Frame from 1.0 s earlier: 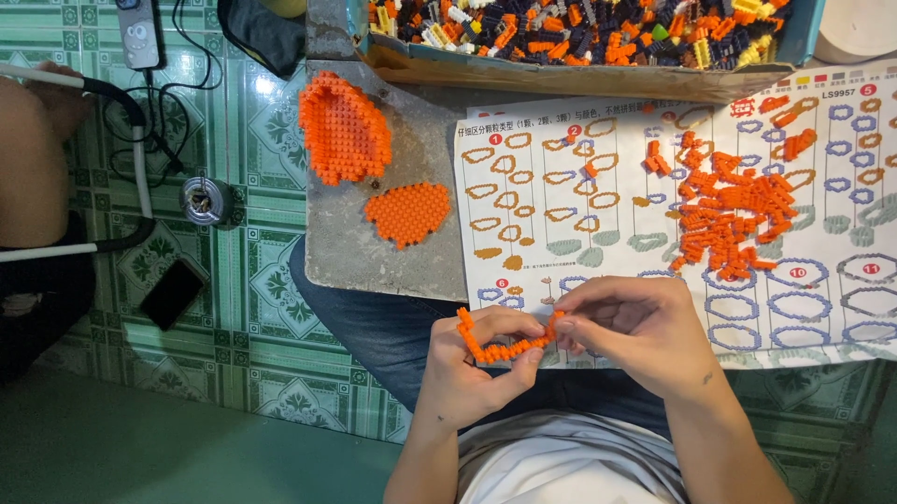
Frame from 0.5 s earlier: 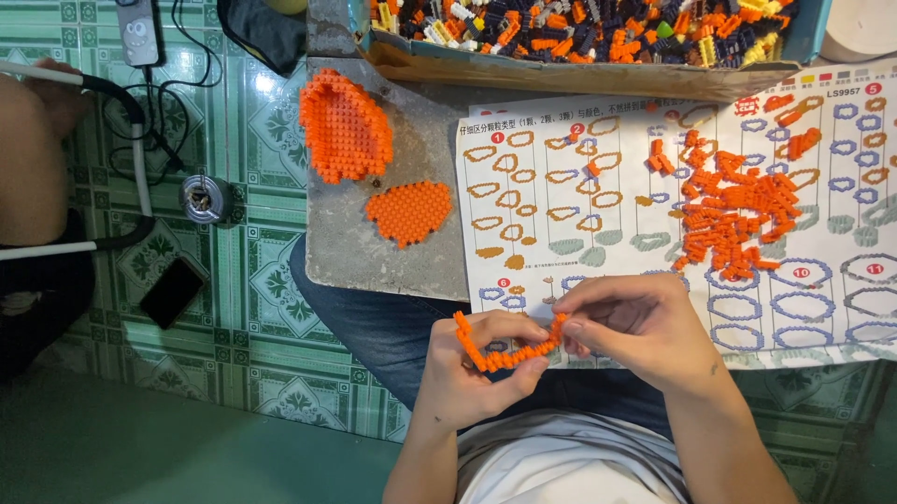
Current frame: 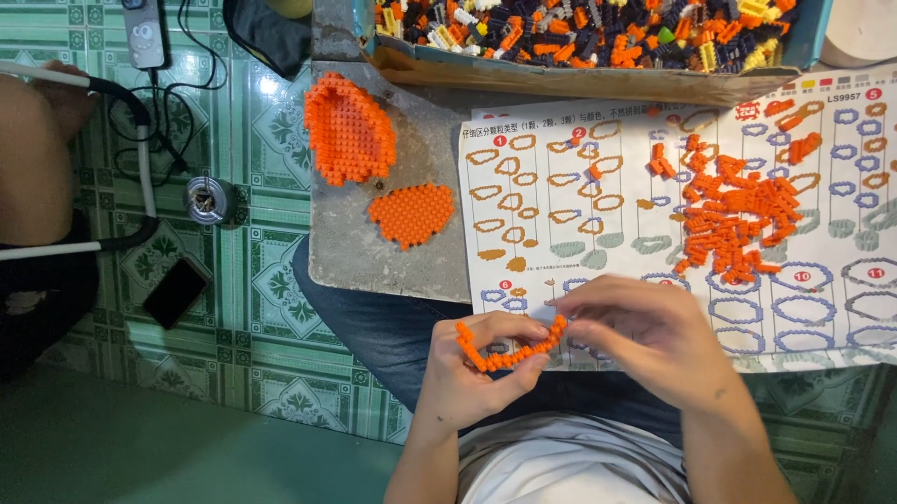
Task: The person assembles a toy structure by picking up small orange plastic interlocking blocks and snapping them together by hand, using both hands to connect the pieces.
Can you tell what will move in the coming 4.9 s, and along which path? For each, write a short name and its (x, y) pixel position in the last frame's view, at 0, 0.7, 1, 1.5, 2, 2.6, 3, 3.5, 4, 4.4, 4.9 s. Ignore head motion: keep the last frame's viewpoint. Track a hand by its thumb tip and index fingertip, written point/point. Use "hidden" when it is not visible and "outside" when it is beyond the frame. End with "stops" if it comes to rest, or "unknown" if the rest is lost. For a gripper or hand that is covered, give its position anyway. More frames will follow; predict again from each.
curved strip of orange blocks: (505, 360) (496, 348) (493, 350) (493, 350) (497, 346) (499, 350) (498, 349) (502, 350) (515, 362) (524, 368) (534, 376)
small orange block: (681, 266) (678, 263) (681, 282) (588, 304) (561, 312) (556, 303) (556, 300) (557, 301) (566, 308) (578, 317) (589, 323)
left hand: (541, 368)/(537, 337) (534, 349)/(537, 325) (529, 349)/(537, 319) (528, 348)/(537, 316) (529, 345)/(535, 314) (534, 347)/(537, 307) (534, 346)/(537, 304) (538, 347)/(539, 303) (550, 357)/(551, 310) (561, 362)/(566, 320) (573, 369)/(578, 334)
right hand: (581, 336)/(570, 310) (679, 286)/(681, 260) (691, 295)/(691, 272) (596, 325)/(595, 298) (572, 325)/(566, 307) (566, 315)/(563, 306) (567, 310)/(561, 303) (567, 313)/(568, 307) (576, 324)/(584, 313) (584, 332)/(586, 315) (598, 335)/(601, 322)

